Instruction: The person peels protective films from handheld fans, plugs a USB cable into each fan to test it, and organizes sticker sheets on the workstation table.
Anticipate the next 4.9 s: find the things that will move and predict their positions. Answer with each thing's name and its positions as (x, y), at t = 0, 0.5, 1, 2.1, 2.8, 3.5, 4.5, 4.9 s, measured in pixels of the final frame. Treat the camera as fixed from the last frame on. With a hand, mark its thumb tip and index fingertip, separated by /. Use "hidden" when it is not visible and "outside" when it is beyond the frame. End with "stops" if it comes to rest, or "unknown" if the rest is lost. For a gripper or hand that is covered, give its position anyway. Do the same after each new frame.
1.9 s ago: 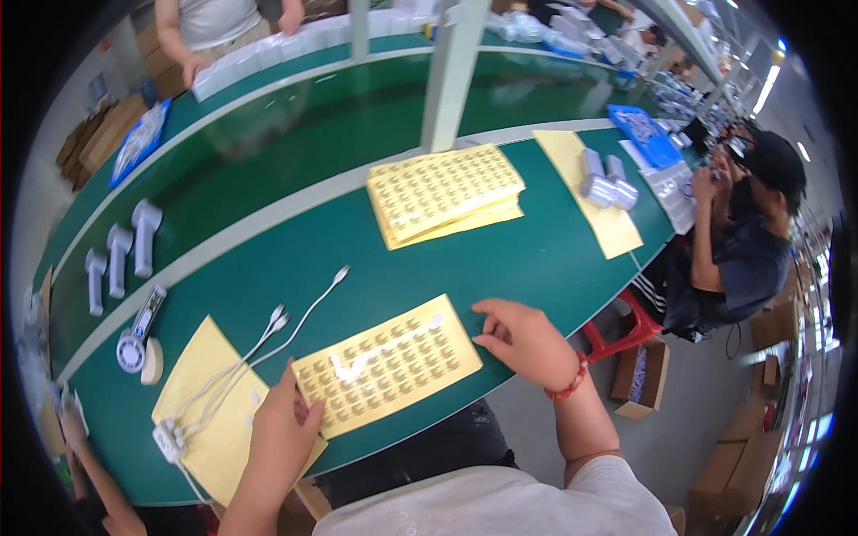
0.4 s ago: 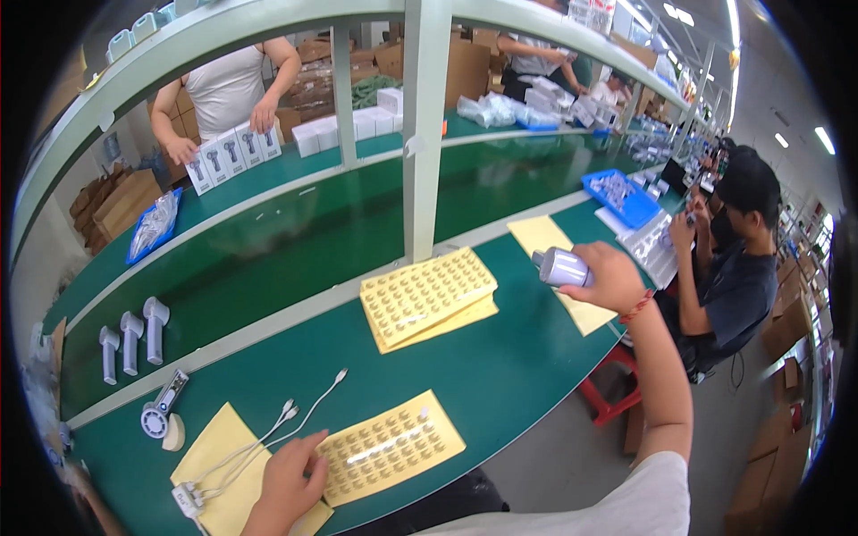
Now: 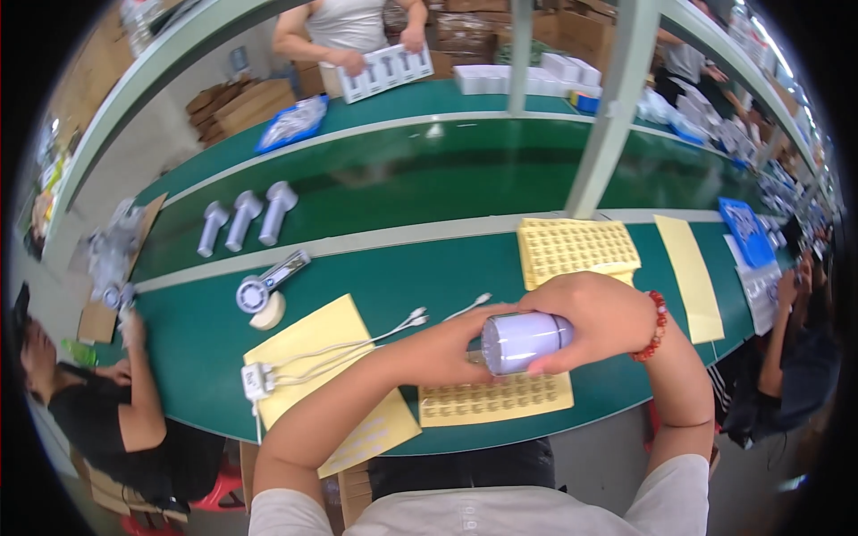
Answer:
lavender handheld fan: (516, 343) (451, 296) (444, 278) (466, 290) (464, 297) (467, 299) (468, 318) (471, 334)
lavender handheld fan: (560, 331) (522, 299) (508, 271) (505, 280) (507, 296) (514, 297) (521, 307) (525, 323)
left hand: (498, 382)/(515, 323) (482, 314)/(473, 293) (478, 287)/(441, 263) (456, 280)/(467, 297) (456, 286)/(468, 304) (467, 299)/(470, 301) (468, 329)/(476, 292) (462, 340)/(480, 327)
right hand: (540, 375)/(535, 318) (487, 258)/(497, 255) (516, 196)/(500, 212) (512, 291)/(504, 303) (509, 312)/(506, 311) (513, 318)/(509, 313) (522, 301)/(516, 257) (535, 309)/(528, 288)

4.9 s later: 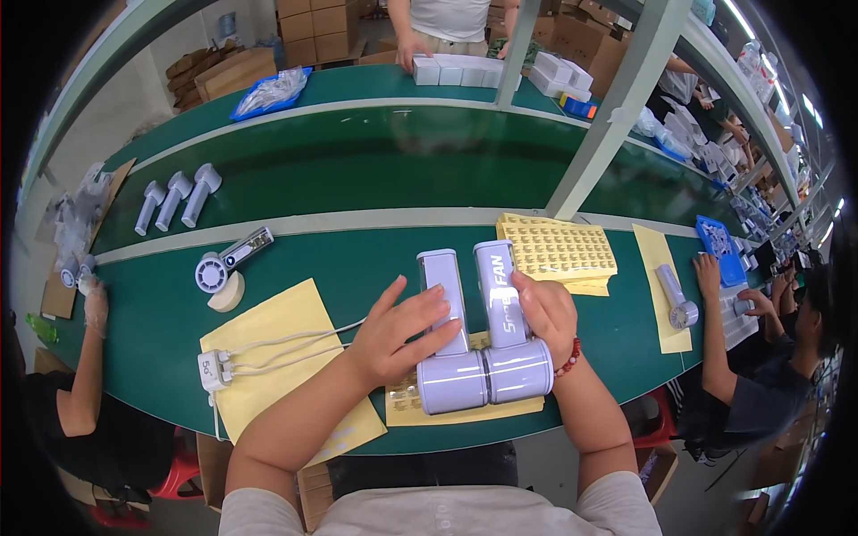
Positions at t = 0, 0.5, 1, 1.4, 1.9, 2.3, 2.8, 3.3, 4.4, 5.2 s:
lavender handheld fan: (446, 335) (447, 346) (435, 322) (412, 266) (363, 248) (352, 240) (352, 249) stops
lavender handheld fan: (509, 328) (512, 340) (514, 317) (498, 264) (510, 283) (493, 336) (481, 332) (491, 345) (462, 314) (457, 319)
small white plastic tab: (520, 340) (520, 340) (520, 340) (520, 340) (520, 340) (520, 340) (520, 340) (520, 340) (520, 340) (522, 361)
left hand: (434, 338)/(455, 326) (434, 346)/(454, 354) (432, 316)/(432, 291) (402, 266)/(413, 269) (378, 254)/(373, 250) (357, 252)/(336, 230) (471, 377)/(468, 302) (487, 385)/(485, 324) (468, 340)/(482, 312) (468, 327)/(480, 319)
right hand: (515, 310)/(513, 289) (516, 328)/(516, 320) (496, 307)/(498, 277) (503, 280)/(490, 277) (482, 308)/(491, 275) (469, 338)/(491, 298) (476, 358)/(482, 290) (519, 372)/(512, 334) (545, 315)/(556, 301) (530, 358)/(535, 352)

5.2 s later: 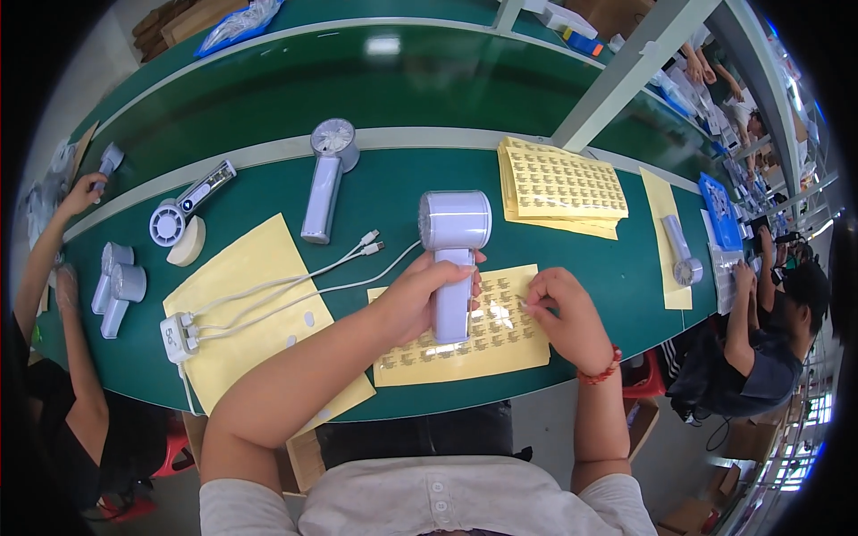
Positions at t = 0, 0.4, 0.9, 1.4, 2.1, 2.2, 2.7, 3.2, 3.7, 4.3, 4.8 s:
lavender handheld fan: (327, 176) (327, 176) (327, 176) (327, 176) (327, 176) (327, 176) (327, 176) (318, 168) (450, 224) (471, 270) (471, 271)
lavender handheld fan: (453, 257) (453, 255) (457, 255) (457, 256) (424, 239) (415, 214) (382, 157) stops
small white plastic tab: (524, 307) (485, 328) (468, 325) (466, 325) hidden hidden hidden hidden hidden (474, 343) (473, 333)
left hand: (468, 268)/(480, 258) (470, 255)/(480, 256) (474, 255)/(478, 254) (473, 256)/(477, 255) (440, 229)/(449, 240) (419, 210)/(432, 214) (378, 173)/(361, 147) (332, 189)/(300, 176) (449, 238)/(463, 223) (487, 284)/(486, 271) (488, 283)/(487, 272)
right hand: (534, 305)/(540, 298) (494, 328)/(500, 318) (476, 327)/(479, 319) (469, 327)/(474, 320) (501, 318)/(509, 313) (497, 320)/(505, 316) (488, 329)/(498, 324) (519, 290)/(526, 289) (525, 302)/(528, 298) (483, 346)/(489, 337) (481, 340)/(486, 333)

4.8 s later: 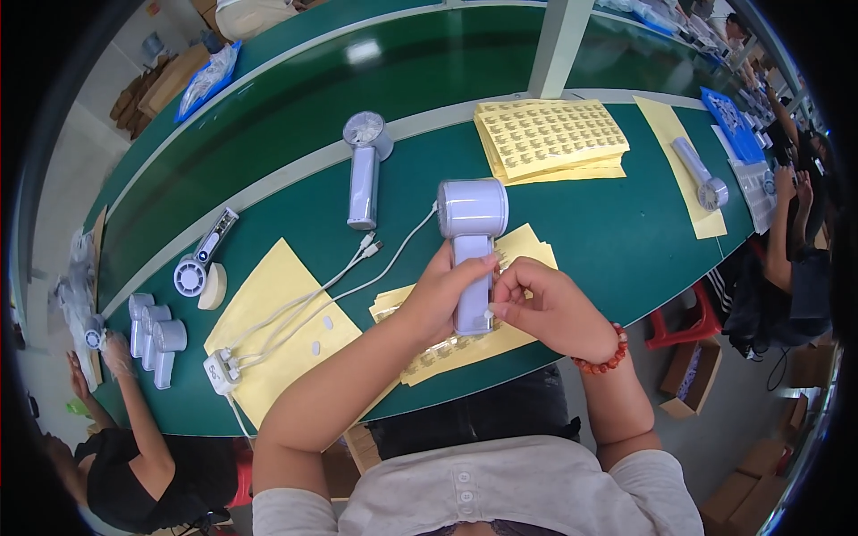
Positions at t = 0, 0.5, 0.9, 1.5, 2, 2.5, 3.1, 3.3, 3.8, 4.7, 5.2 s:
lavender handheld fan: (472, 247) (473, 244) (474, 245) (472, 244) (461, 237) (349, 160) (288, 173) (286, 172) (287, 190) (291, 202) (291, 202)
lavender handheld fan: (702, 176) (702, 176) (702, 176) (702, 176) (702, 176) (702, 176) (702, 176) (701, 179) (697, 171) (478, 210) (468, 215)
small white plastic tab: (489, 308) (486, 313) (487, 316) (485, 312) (546, 264) (532, 281) (536, 272) stops
left hand: (491, 254)/(492, 244) (491, 253)/(493, 244) (493, 254)/(491, 241) (489, 253)/(492, 243) (476, 244)/(487, 237) (360, 181)/(357, 163) (290, 190)/(270, 170) (291, 189)/(265, 169) (312, 221)/(271, 189) (473, 259)/(483, 237) (481, 247)/(486, 224)
right hand: (496, 314)/(500, 306) (491, 312)/(499, 308) (493, 313)/(500, 308) (489, 316)/(496, 308) (548, 269)/(557, 263) (539, 277)/(544, 274) (615, 216)/(631, 197) (683, 201)/(715, 192) (694, 188)/(718, 181) (673, 172)/(694, 156) (547, 268)/(527, 258)

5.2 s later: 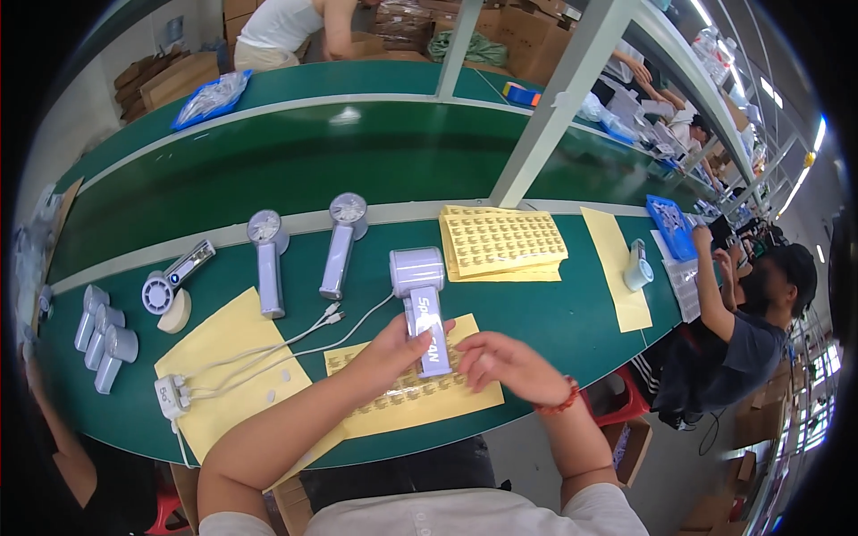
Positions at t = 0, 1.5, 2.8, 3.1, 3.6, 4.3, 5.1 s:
lavender handheld fan: (422, 303) (462, 440) (449, 326) (475, 376) (463, 373) (401, 329) (405, 321)
left hand: (429, 331)/(433, 312) (446, 412)/(477, 406) (441, 363)/(424, 316) (448, 397)/(451, 340) (449, 397)/(454, 346) (424, 343)/(432, 322) (392, 304)/(433, 316)
right hand: (482, 353)/(465, 344) (462, 376)/(469, 360) (473, 366)/(513, 310) (487, 426)/(507, 324) (487, 372)/(496, 331) (488, 346)/(494, 336) (473, 357)/(479, 352)

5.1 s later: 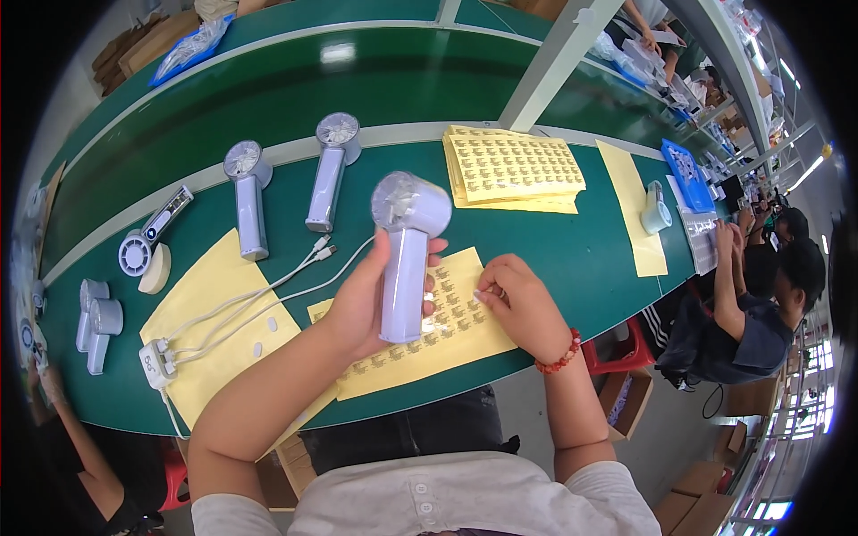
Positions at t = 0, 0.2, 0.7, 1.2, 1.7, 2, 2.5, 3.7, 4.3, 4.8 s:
lavender handheld fan: (408, 248) (415, 262) (414, 266) (404, 265) (405, 266) (405, 265) (404, 263) (393, 177) (405, 149) (405, 149)
small white plastic tab: (480, 296) (474, 309) (453, 350) (429, 337) (424, 339) (423, 338) (425, 338) hidden hidden hidden
left hand: (393, 232)/(440, 246) (431, 262)/(445, 260) (431, 261)/(449, 260) (415, 250)/(434, 268) (425, 256)/(435, 267) (424, 255)/(434, 266) (419, 254)/(432, 266) (423, 199)/(395, 173) (371, 168)/(337, 127) (336, 167)/(325, 168)
right hand: (485, 294)/(490, 289) (482, 298)/(485, 293) (463, 350)/(464, 345) (441, 335)/(442, 328) (439, 336)/(440, 329) (437, 335)/(438, 329) (444, 341)/(443, 331) (487, 312)/(489, 301) (429, 262)/(405, 235) (412, 250)/(408, 239)

